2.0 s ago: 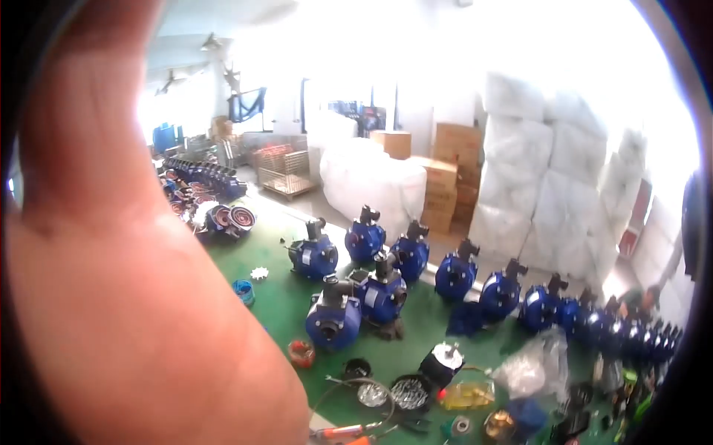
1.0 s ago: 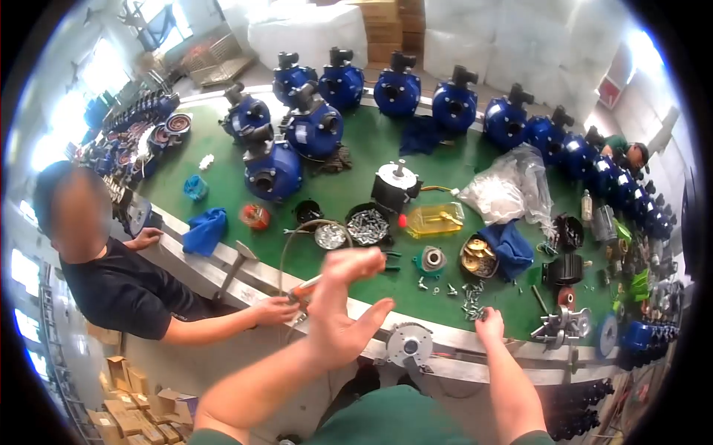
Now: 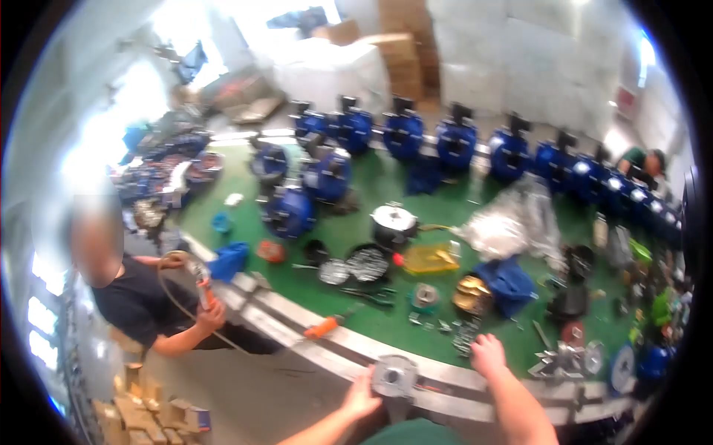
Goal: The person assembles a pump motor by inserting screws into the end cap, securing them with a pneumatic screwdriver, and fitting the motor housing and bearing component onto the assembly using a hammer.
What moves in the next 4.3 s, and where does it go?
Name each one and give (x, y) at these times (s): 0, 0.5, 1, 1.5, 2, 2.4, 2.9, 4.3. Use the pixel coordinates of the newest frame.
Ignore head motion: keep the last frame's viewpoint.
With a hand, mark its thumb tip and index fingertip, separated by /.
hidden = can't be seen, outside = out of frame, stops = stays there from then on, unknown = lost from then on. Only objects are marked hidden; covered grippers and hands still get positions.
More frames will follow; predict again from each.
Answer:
small silver screw: hidden hidden hidden hidden (381, 367) (384, 366) (377, 363) (408, 393)
left hand: (381, 398)/(373, 366) (375, 390)/(370, 362) (412, 372)/(412, 366) (389, 366)/(389, 362) (376, 368)/(378, 363) (380, 360)/(382, 361) (367, 356)/(372, 355) (379, 357)/(383, 357)
right hand: (477, 354)/(475, 349) (471, 345)/(473, 336) (420, 369)/(422, 366) (401, 365)/(402, 362) (386, 371)/(394, 367) (387, 370)/(395, 367) (376, 369)/(387, 365) (404, 398)/(413, 392)

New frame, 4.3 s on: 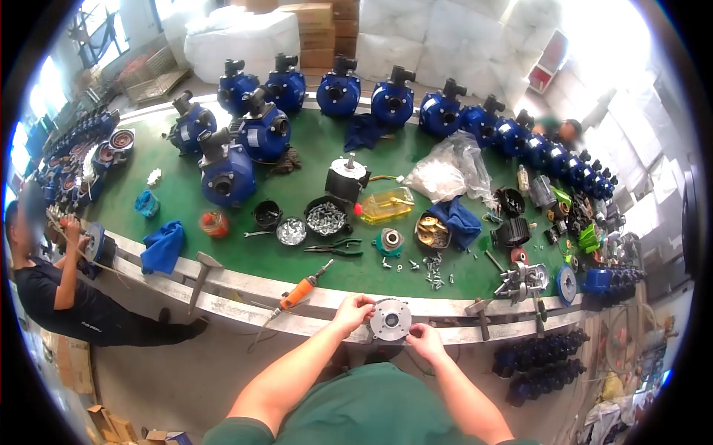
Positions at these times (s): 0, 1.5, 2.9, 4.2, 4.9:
left hand: (372, 305)/(374, 304) (379, 305)/(377, 300) (388, 301)/(387, 297) (367, 336)/(368, 331) (419, 325)/(420, 319)
right hand: (407, 337)/(411, 330) (403, 341)/(407, 334) (434, 277)/(436, 274) (442, 271)/(440, 269) (423, 323)/(415, 320)

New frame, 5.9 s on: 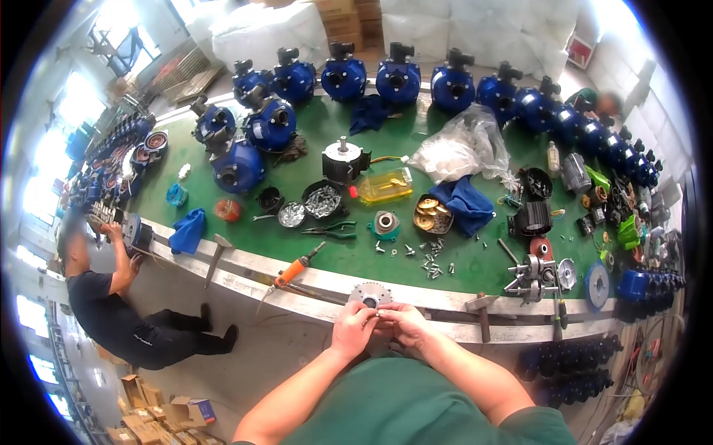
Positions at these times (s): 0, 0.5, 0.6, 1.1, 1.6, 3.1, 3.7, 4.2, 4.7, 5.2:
small silver screw: (378, 315) (342, 316) (345, 317) (349, 316) (351, 316) (352, 314) (384, 300) (391, 304) (390, 307) (390, 296)
left hand: (375, 317)/(374, 312) (339, 312)/(341, 312) (345, 317)/(347, 313) (349, 321)/(346, 317) (351, 318)/(349, 315) (355, 313)/(353, 306) (377, 305)/(379, 300) (390, 308)/(396, 299) (390, 308)/(390, 305) (387, 301)/(386, 297)
right hand: (382, 312)/(378, 307) (422, 299)/(423, 295) (426, 302)/(427, 297) (432, 290)/(433, 287) (427, 255)/(426, 252) (399, 274)/(403, 271) (390, 303)/(389, 296) (392, 314)/(383, 287) (389, 313)/(386, 307) (396, 293)/(394, 290)

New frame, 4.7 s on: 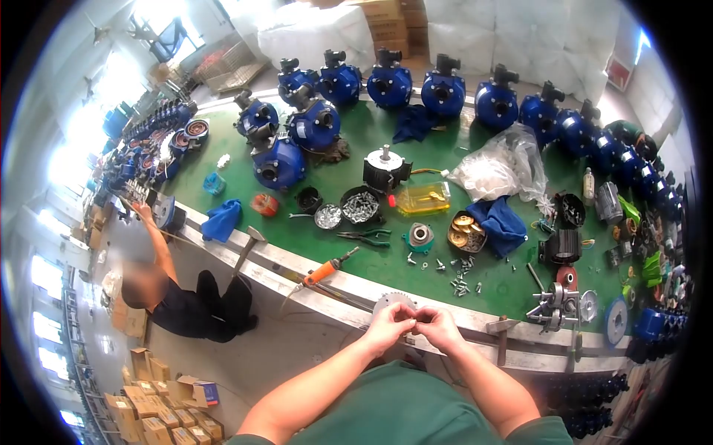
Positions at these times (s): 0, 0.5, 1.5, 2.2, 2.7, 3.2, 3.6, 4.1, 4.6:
small silver screw: (414, 319) (416, 309) (414, 300) (413, 300) hidden hidden hidden hidden hidden
left hand: (414, 320)/(414, 318) (412, 314)/(412, 309) (372, 325)/(369, 324) (373, 326)/(370, 324) (372, 324)/(369, 321) (371, 325)/(367, 321) (370, 325)/(366, 322) (369, 325)/(366, 321) (382, 307)/(394, 309)
right hand: (412, 325)/(410, 319) (422, 307)/(421, 304) (414, 306)/(415, 301) (413, 307)/(420, 307) (458, 275)/(455, 273) (460, 275)/(457, 270) (470, 277)/(469, 274) (464, 275)/(464, 273) (400, 319)/(398, 310)

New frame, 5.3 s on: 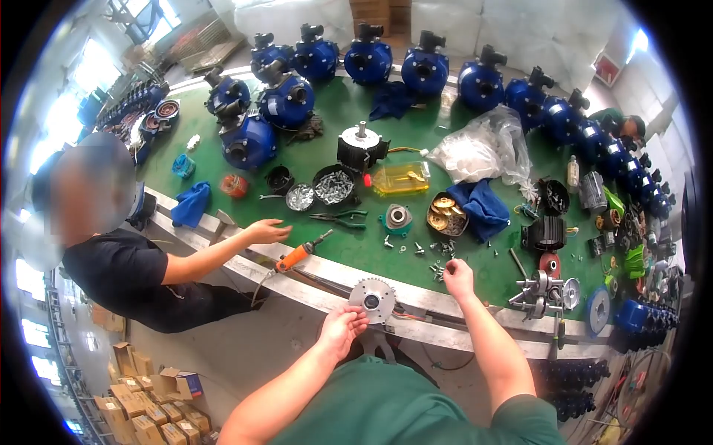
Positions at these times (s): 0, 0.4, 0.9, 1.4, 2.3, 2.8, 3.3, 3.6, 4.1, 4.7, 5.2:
small silver screw: (359, 317) (357, 321) (345, 318) (342, 317) (371, 306) (363, 309) (361, 311) (364, 313) (376, 317) (387, 322) hidden
left hand: (354, 313)/(358, 310) (352, 317)/(356, 313) (339, 319)/(343, 315) (340, 318)/(343, 315) (363, 305)/(367, 301) (349, 322)/(355, 319) (354, 315)/(359, 311) (361, 314)/(363, 313) (365, 314)/(367, 308) (350, 314)/(347, 310) (348, 315)/(345, 312)
right hand: (447, 270)/(448, 267) (430, 271)/(429, 267) (451, 258)/(451, 256) (437, 263)/(436, 259) (377, 315)/(377, 308) (362, 320)/(362, 310) (359, 320)/(365, 310) (362, 318)/(366, 311) (388, 317)/(393, 314) (386, 325)/(390, 320) (382, 326)/(386, 323)

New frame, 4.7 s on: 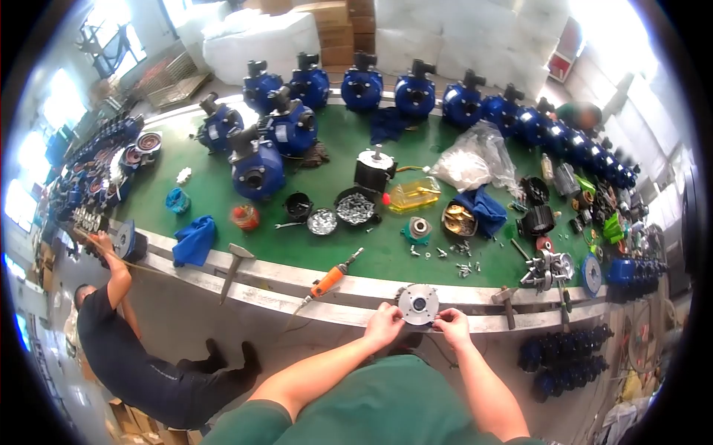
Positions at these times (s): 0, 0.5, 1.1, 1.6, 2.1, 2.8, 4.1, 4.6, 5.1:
orange pneumatic screwdriver: (329, 280) (329, 280) (330, 279) (333, 280) (398, 278) (462, 266) (453, 272) (415, 304) (409, 301)
left hand: (403, 320)/(399, 317) (403, 321)/(398, 319) (318, 298)/(309, 286) (322, 298)/(319, 293) (366, 282)/(369, 278) (415, 323)/(386, 314) (415, 322)/(397, 317) (410, 324)/(397, 316) (410, 324)/(396, 316)
right hand: (436, 322)/(438, 317) (434, 323)/(436, 320) (432, 323)/(438, 325) (431, 321)/(438, 322) (428, 297)/(429, 268) (449, 287)/(447, 265) (436, 293)/(432, 275) (401, 323)/(397, 315) (399, 321)/(395, 311)

